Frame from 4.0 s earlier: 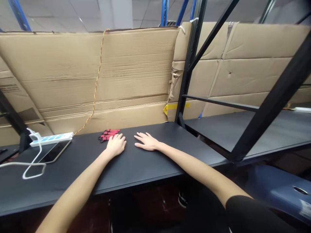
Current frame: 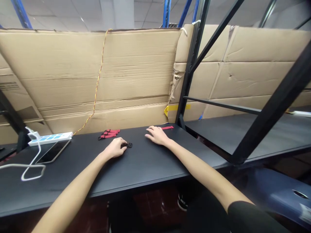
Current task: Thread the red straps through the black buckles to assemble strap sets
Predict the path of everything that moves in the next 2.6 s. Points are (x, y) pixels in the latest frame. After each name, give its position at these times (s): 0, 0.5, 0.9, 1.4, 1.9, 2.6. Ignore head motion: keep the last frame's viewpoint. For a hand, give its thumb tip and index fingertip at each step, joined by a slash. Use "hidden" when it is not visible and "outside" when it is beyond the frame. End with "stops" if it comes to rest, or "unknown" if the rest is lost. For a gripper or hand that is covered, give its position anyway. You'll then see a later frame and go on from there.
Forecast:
black buckle: (130, 145) (129, 144) (131, 141) (141, 132) stops
red strap with black buckle: (107, 136) (107, 136) (113, 138) (120, 141) (132, 144) (134, 143)
left hand: (127, 147)/(129, 146) (129, 147)/(130, 148) (118, 138)/(117, 137) (117, 143)/(120, 142) (129, 147)/(132, 143) (126, 145)/(131, 143)
right hand: (146, 136)/(146, 131) (133, 152)/(129, 147) (135, 148)/(132, 142) (140, 139)/(140, 132) (132, 150)/(131, 144) (131, 149)/(131, 145)

